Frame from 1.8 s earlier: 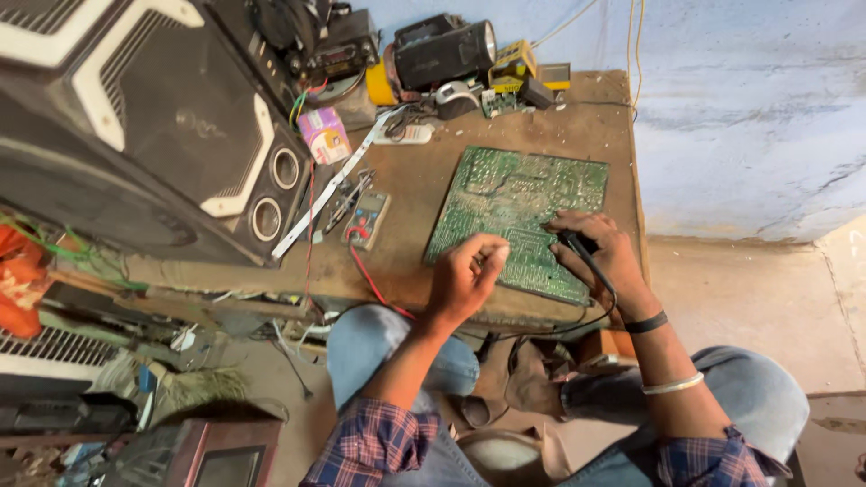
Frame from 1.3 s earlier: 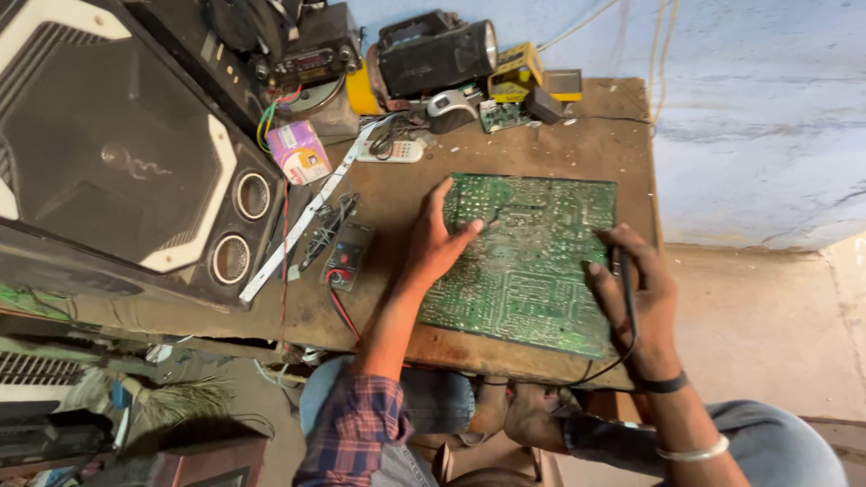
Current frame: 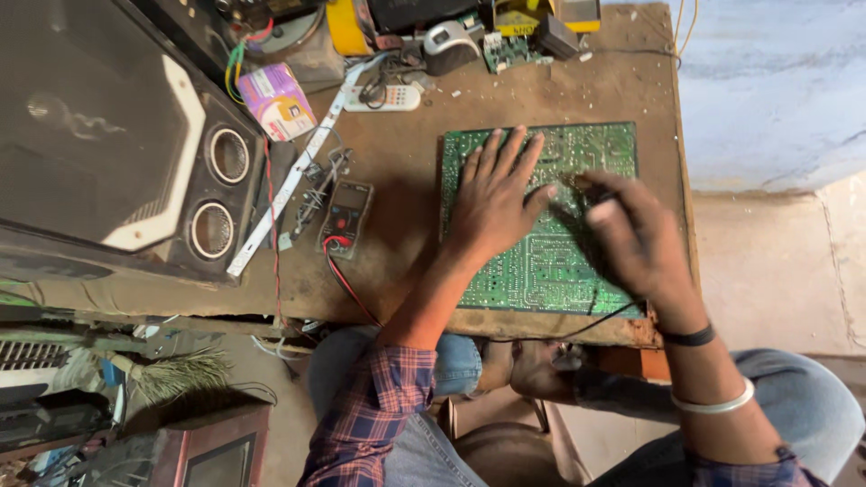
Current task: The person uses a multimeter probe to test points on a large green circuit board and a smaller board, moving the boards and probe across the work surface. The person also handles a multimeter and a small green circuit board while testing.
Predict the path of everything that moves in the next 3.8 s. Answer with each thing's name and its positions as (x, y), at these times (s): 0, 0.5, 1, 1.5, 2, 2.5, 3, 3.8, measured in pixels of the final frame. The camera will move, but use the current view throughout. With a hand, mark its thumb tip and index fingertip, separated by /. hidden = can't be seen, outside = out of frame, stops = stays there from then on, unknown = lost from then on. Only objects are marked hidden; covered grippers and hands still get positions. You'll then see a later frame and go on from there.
black multimeter probe: (605, 200) (636, 225) (627, 235) (626, 233) (626, 235) (626, 235) (636, 225) (608, 216)
left hand: (552, 190)/(534, 136) (542, 183)/(539, 162) (552, 193)/(536, 158) (547, 192)/(536, 160) (532, 179)/(539, 170) (536, 180)/(535, 169) stops
right hand: (594, 210)/(588, 176) (597, 208)/(602, 200) (578, 229)/(582, 216) (582, 223)/(584, 210) (588, 227)/(589, 213) (584, 224)/(587, 211) (594, 208)/(621, 207) (587, 216)/(588, 193)

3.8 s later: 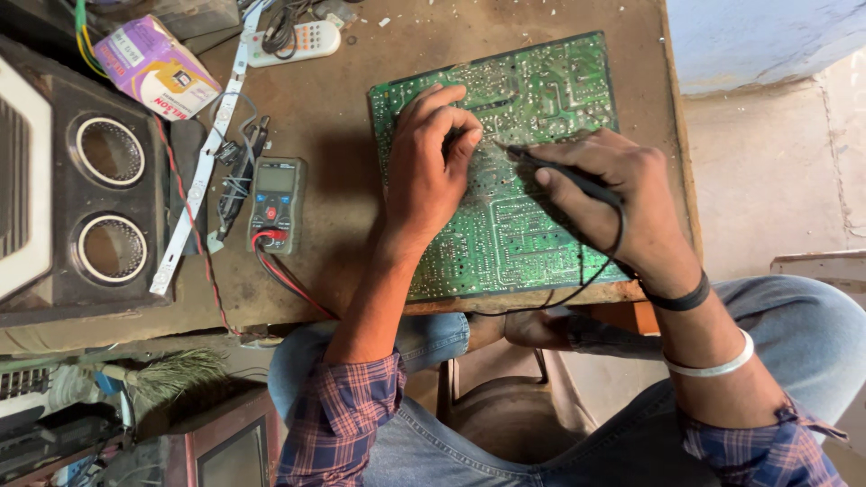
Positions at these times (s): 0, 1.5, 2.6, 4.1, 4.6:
black multimeter probe: (566, 173) (565, 190) (540, 206) (562, 189) (524, 174)
left hand: (480, 129)/(470, 123) (480, 141)/(478, 132) (464, 159)/(459, 149) (489, 152)/(442, 74) (469, 135)/(409, 73)
right hand: (540, 177)/(539, 147) (541, 203)/(535, 169) (512, 210)/(500, 173) (535, 180)/(540, 102) (524, 205)/(534, 106)

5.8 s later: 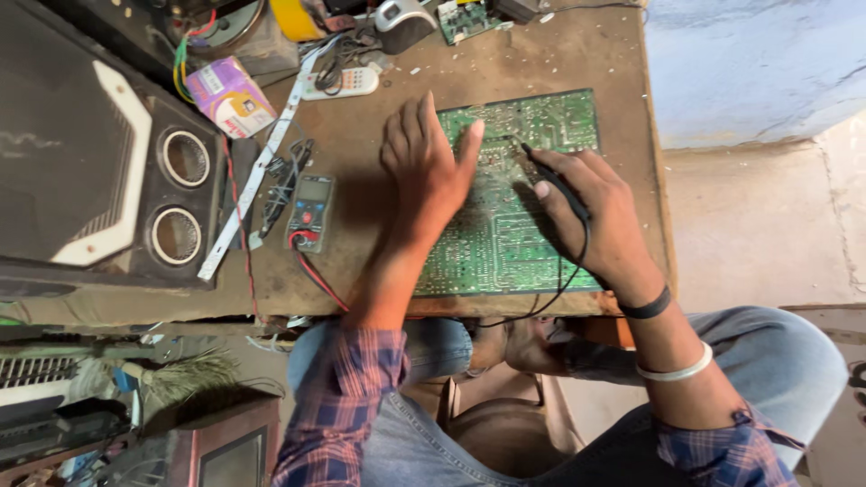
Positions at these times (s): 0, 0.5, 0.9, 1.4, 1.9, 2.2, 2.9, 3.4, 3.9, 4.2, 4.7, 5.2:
black multimeter probe: (559, 184) (566, 183) (573, 180) (600, 167) (583, 171) (581, 175) (595, 192) (590, 200) (611, 209) (593, 201) (569, 206) (567, 182)
small green circuit board: (467, 20) (484, 20) (441, 1) (522, 173) (511, 180) (519, 181) (533, 208) (513, 205) (514, 196) (499, 199) (519, 194) (529, 188)
left hand: (479, 128)/(431, 95) (463, 44)/(466, 18) (435, 9)/outside (482, 163)/(510, 156) (497, 177)/(504, 143) (509, 189)/(508, 158) (513, 211)/(516, 159) (515, 212)/(506, 179) (521, 206)/(504, 170) (511, 206)/(501, 179) (485, 216)/(481, 195) (485, 205)/(469, 181)
right hand: (542, 186)/(539, 153) (554, 186)/(550, 151) (558, 180)/(555, 147) (564, 176)/(576, 138) (529, 194)/(568, 173) (546, 184)/(564, 174) (566, 208)/(580, 183) (555, 215)/(569, 199) (573, 207)/(582, 194) (546, 208)/(566, 172) (518, 230)/(547, 162) (528, 216)/(541, 186)

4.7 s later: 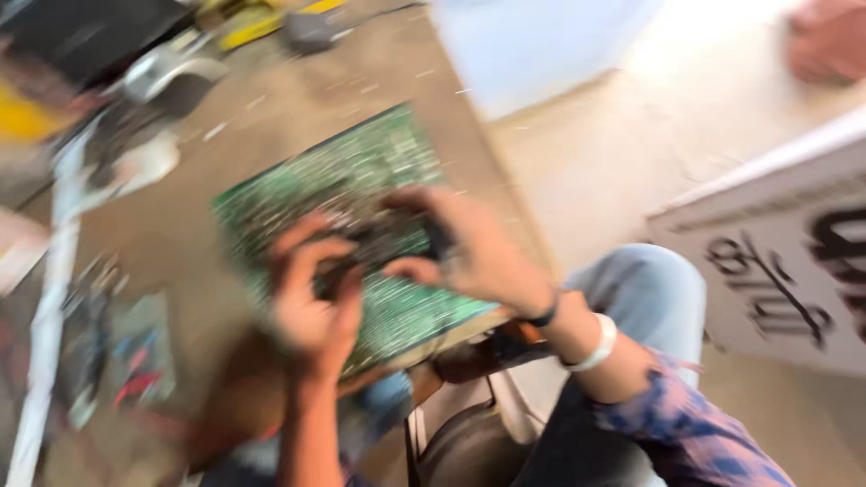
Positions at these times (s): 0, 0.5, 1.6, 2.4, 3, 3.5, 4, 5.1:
black multimeter probe: (436, 233) (424, 211) (446, 212) (433, 220) (438, 218) (438, 216) (443, 222) (444, 248)
small green circuit board: (375, 252) (364, 243) (375, 224) (377, 231) (378, 234) (379, 236) (318, 216) (351, 225)
left hand: (360, 267)/(344, 252) (355, 257)/(327, 240) (365, 247)/(345, 216) (365, 258)/(327, 210) (328, 240)/(317, 209) (416, 267)/(349, 194) (328, 246)/(286, 196) (364, 258)/(328, 195)
right hand: (396, 276)/(396, 197) (398, 260)/(399, 226) (408, 243)/(420, 219) (405, 241)/(414, 225) (405, 233)/(417, 224) (403, 245)/(409, 220) (430, 238)/(408, 186) (407, 246)/(401, 229)

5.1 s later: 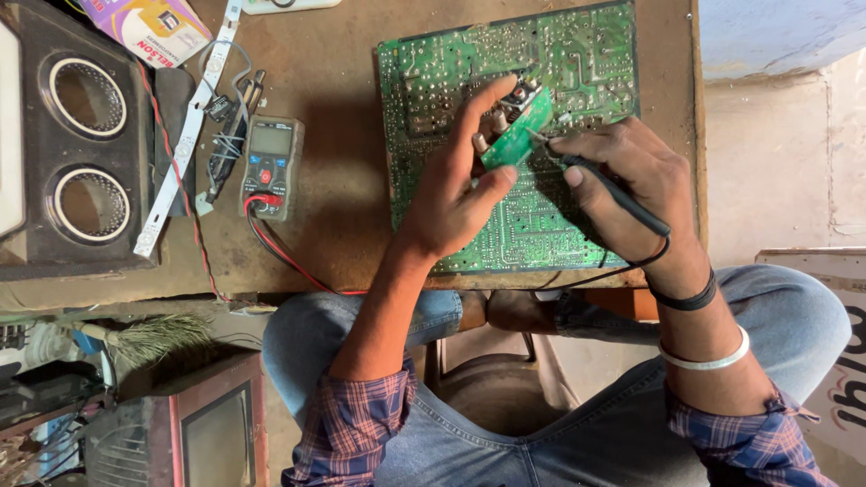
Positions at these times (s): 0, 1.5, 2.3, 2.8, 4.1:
black multimeter probe: (609, 187) (605, 189) (609, 193) (600, 183) (566, 200)
small green circuit board: (516, 126) (531, 127) (537, 127) (494, 129) (343, 113)
left hand: (511, 167)/(509, 83) (515, 165)/(511, 97) (514, 163)/(503, 97) (450, 145)/(459, 119) (461, 137)/(401, 77)
right hand: (569, 169)/(567, 149) (568, 174)/(562, 156) (572, 166)/(576, 150) (557, 164)/(570, 121) (528, 190)/(529, 169)

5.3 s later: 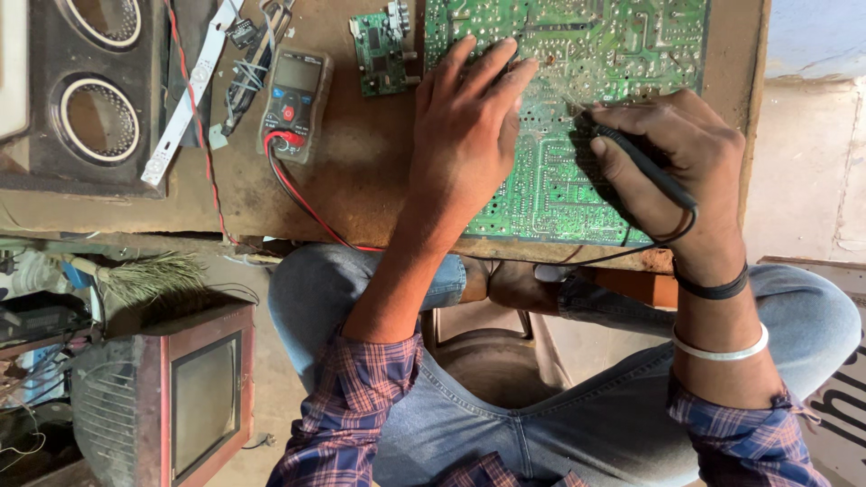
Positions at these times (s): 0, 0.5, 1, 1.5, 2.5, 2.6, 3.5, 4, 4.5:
black multimeter probe: (639, 160) (639, 156) (642, 154) (646, 155) (648, 163) (657, 157) (644, 160) (648, 155) (633, 162)
left hand: (515, 104)/(528, 60) (579, 215)/(554, 103) (585, 229)/(556, 81) (582, 238)/(529, 122) (487, 73)/(582, 76) (488, 76)/(582, 77) (529, 104)/(495, 113) (528, 99)/(505, 87) (517, 113)/(511, 88)
right hand: (593, 141)/(603, 121) (602, 140)/(611, 112) (605, 138)/(616, 114) (610, 137)/(620, 110) (601, 148)/(612, 111) (605, 140)/(619, 105) (598, 148)/(621, 124) (612, 144)/(619, 134) (600, 145)/(610, 127)

